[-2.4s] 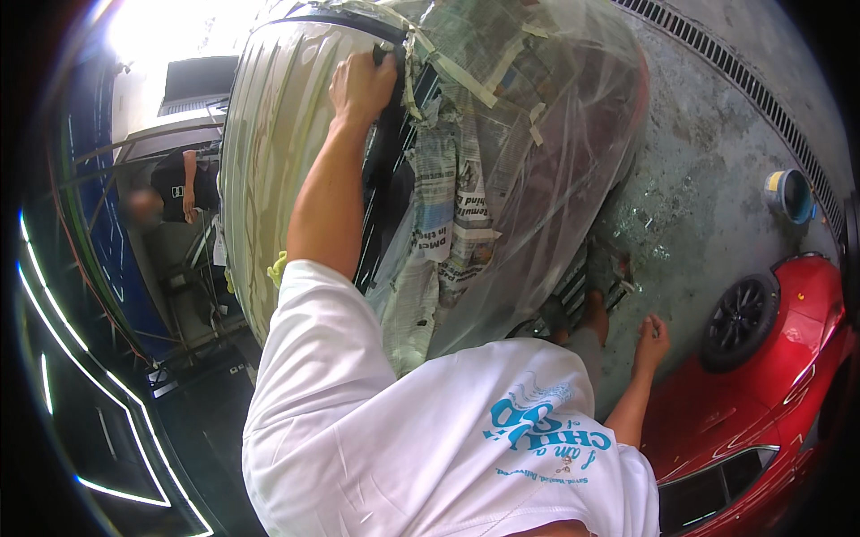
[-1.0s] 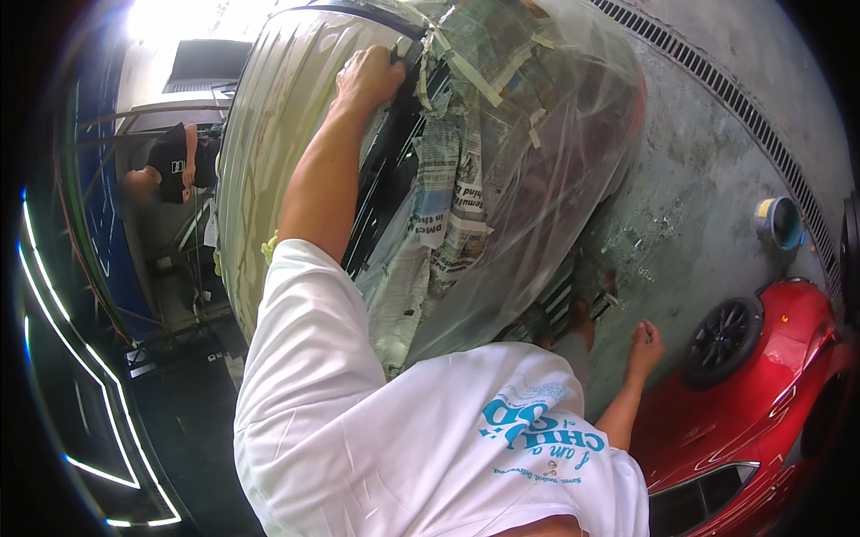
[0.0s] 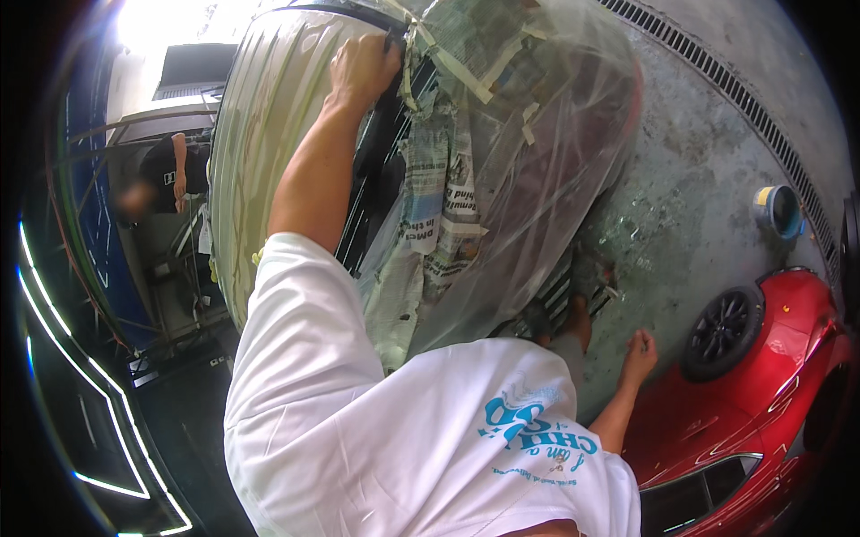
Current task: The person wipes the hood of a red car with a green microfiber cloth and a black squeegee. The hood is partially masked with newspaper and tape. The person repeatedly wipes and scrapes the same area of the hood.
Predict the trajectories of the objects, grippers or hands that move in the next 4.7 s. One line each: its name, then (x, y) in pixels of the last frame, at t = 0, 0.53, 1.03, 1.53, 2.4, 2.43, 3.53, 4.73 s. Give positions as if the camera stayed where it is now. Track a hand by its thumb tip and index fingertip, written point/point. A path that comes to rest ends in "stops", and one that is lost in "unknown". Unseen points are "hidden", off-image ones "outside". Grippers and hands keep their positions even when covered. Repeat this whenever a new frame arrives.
black squeegee: (388, 42) (388, 38) (386, 44) (384, 43) (380, 61) stops
left hand: (397, 45)/(384, 49) (394, 42)/(381, 44) (393, 49)/(382, 52) (393, 46)/(380, 47) (393, 56)/(382, 58) (391, 57)/(380, 58) (382, 68)/(370, 73) (384, 68)/(371, 73)

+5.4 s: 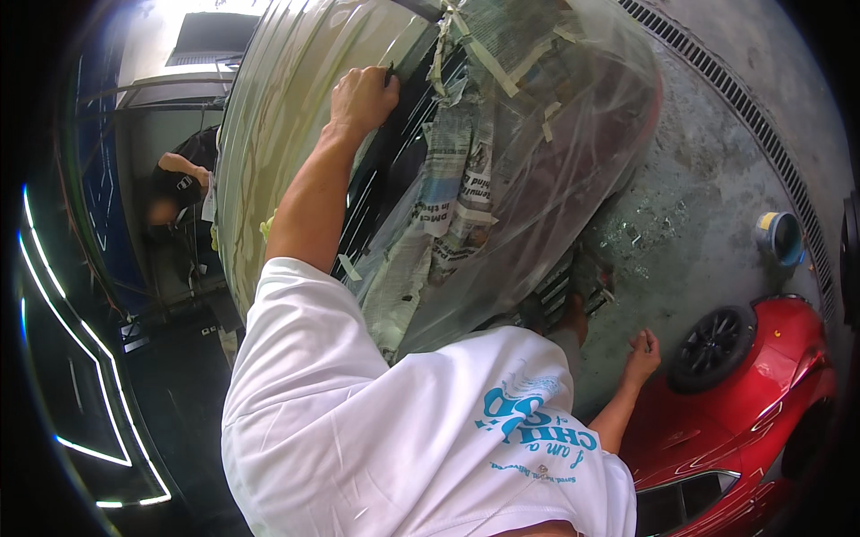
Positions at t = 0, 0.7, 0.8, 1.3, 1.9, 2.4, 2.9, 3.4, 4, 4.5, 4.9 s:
black squeegee: (390, 74) (391, 71) (394, 67) (392, 65) (413, 34) (404, 49) (396, 62) (392, 60) (393, 63) (406, 46) (345, 69)
left hand: (399, 77)/(385, 80) (401, 71)/(386, 75) (404, 69)/(388, 73) (404, 68)/(392, 70) (415, 50)/(402, 52) (408, 59)/(396, 63) (403, 71)/(391, 72) (405, 66)/(391, 68) (404, 66)/(396, 69) (414, 54)/(404, 57) (351, 62)/(353, 74)
right hand: (642, 333)/(644, 330) (639, 322)/(642, 319) (639, 324)/(642, 322) (637, 322)/(638, 321) (637, 318)/(641, 316) (638, 310)/(640, 308) (633, 310)/(636, 307) (634, 321)/(636, 318) (632, 312)/(634, 310) (632, 310)/(634, 307) (628, 290)/(632, 286)

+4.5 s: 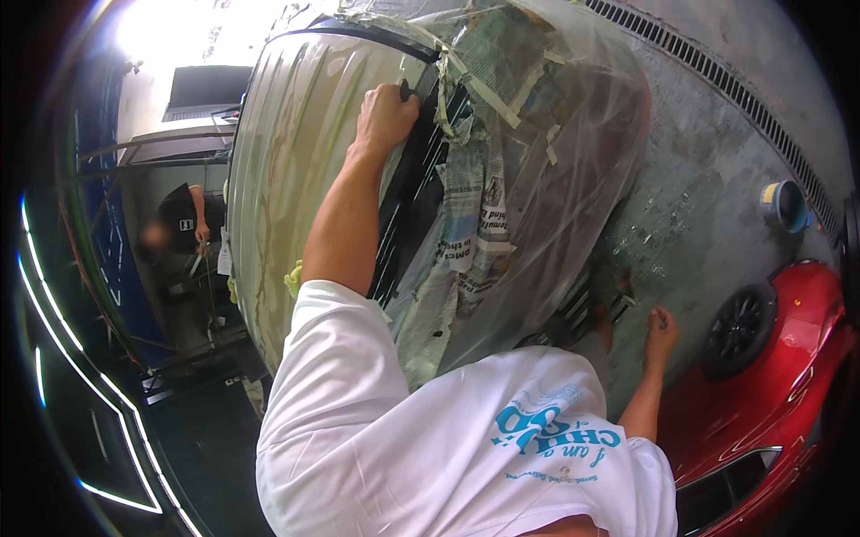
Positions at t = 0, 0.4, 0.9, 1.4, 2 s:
black squeegee: (404, 90) (352, 120) (298, 368) (320, 340) (318, 347)
green microfiber cloth: (294, 278) (294, 278) (294, 278) (323, 285) (344, 156)
left hand: (414, 97)/(403, 100) (357, 113)/(359, 124) (292, 366)/(301, 364) (320, 339)/(330, 334) (318, 343)/(330, 341)
right hand: (654, 311)/(655, 308) (647, 293)/(650, 288) (395, 276)/(386, 249) (332, 301)/(320, 282) (344, 179)/(336, 150)

